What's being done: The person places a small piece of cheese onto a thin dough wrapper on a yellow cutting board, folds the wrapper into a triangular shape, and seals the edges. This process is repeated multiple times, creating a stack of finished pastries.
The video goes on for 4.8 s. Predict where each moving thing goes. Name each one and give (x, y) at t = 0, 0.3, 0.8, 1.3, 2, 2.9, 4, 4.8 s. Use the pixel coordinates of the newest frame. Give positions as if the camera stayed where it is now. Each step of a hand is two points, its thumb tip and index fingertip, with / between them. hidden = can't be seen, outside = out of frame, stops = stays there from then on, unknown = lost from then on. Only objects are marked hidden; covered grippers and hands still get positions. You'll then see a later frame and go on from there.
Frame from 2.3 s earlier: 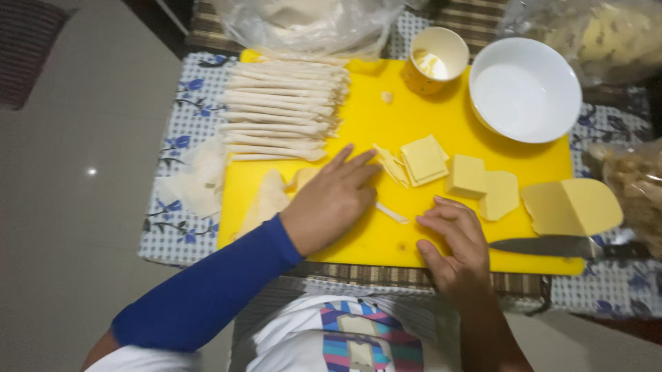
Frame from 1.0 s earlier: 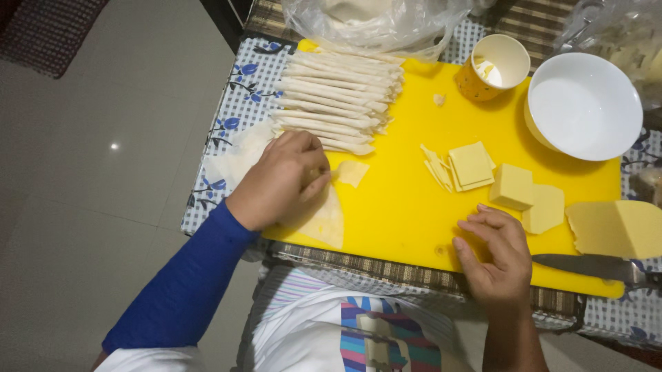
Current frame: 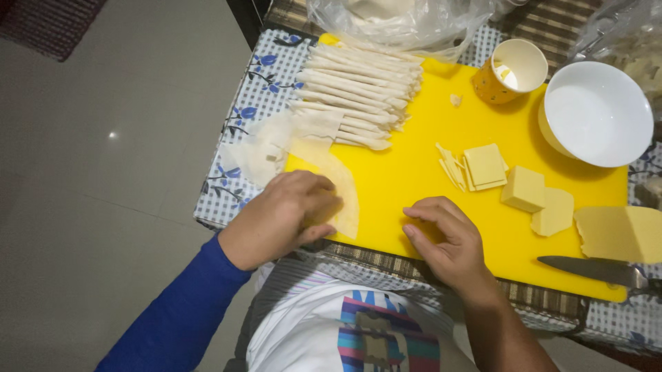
fan-shaped dough wrapper: (333, 193) (342, 202) (402, 206) (406, 206) (416, 210) (420, 220) (402, 207) (401, 206)
thin cheese strip: hidden hidden hidden hidden (465, 172) (460, 202) hidden hidden
left hand: (324, 232)/(331, 205) (338, 222)/(332, 216) (397, 236)/(396, 220) (398, 250)/(399, 222) (410, 217)/(412, 201) (429, 196)/(433, 193) (388, 245)/(393, 235) (393, 243)/(394, 236)
right hand: (409, 230)/(410, 214) (456, 216)/(462, 201) (456, 177)/(457, 157) (444, 168)/(445, 150) (474, 179)/(474, 168) (473, 204)/(473, 196) (401, 262)/(410, 239) (407, 247)/(408, 233)

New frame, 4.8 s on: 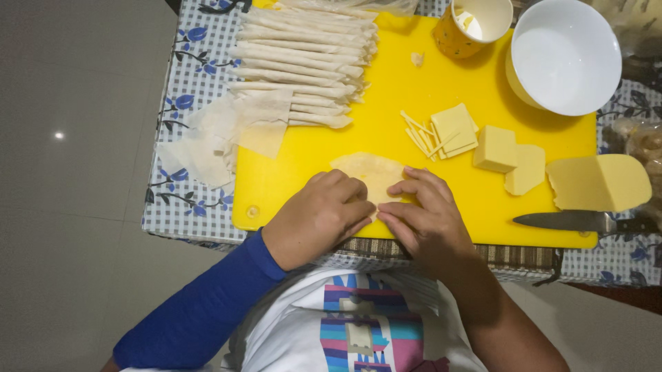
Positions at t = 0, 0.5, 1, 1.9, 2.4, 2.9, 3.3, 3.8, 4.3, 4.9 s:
left hand: (369, 222)/(369, 215) (364, 226)/(368, 212) (361, 237)/(368, 225) (371, 224)/(365, 219) (372, 222)/(370, 213) (372, 220)/(369, 209) (370, 222)/(368, 211) (370, 220)/(370, 207) (370, 221)/(370, 209) (366, 247)/(377, 208)

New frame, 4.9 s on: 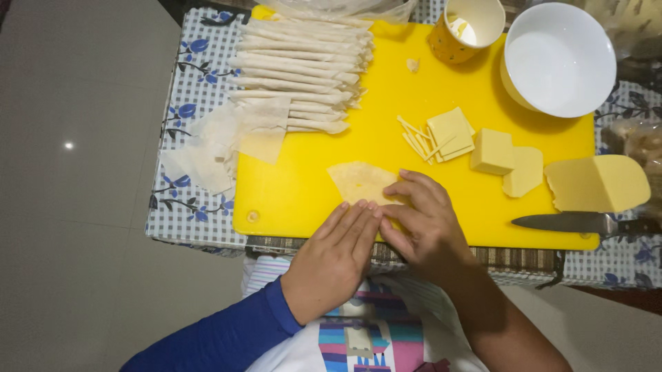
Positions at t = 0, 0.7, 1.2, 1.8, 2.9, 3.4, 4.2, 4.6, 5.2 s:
fan-shaped dough wrapper: (365, 186) (366, 182) (367, 180) (362, 177) (366, 199) (369, 202) (368, 200) (365, 198) (371, 188)
left hand: (363, 251)/(373, 212) (393, 254)/(379, 195) (398, 257)/(385, 180) (405, 253)/(390, 166) (376, 265)/(369, 208) (376, 263)/(373, 209) (375, 259)/(373, 211) (381, 261)/(374, 202) (392, 259)/(383, 184)
right hand: (383, 224)/(385, 210) (411, 210)/(409, 189) (415, 209)/(414, 192) (390, 201)/(390, 186) (517, 103)/(539, 93) (448, 222)/(447, 161) (381, 272)/(372, 192) (430, 283)/(418, 213) (432, 246)/(429, 189)

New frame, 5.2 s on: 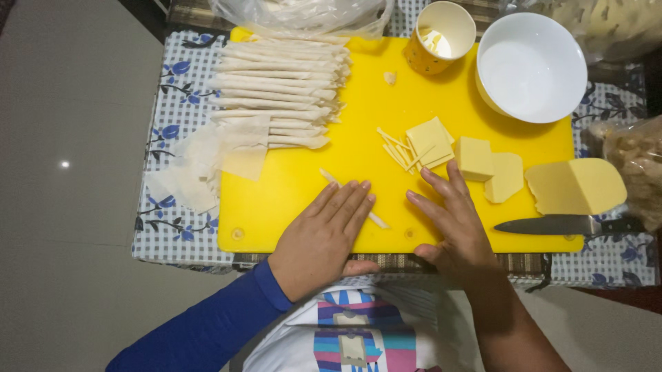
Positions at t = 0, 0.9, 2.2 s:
fan-shaped dough wrapper: (354, 198) (365, 190) (344, 144)
left hand: (377, 268)/(365, 194) (399, 262)/(383, 172) (326, 152)/(329, 139)
right hand: (414, 254)/(412, 197) (427, 248)/(417, 195) (429, 217)/(427, 189)

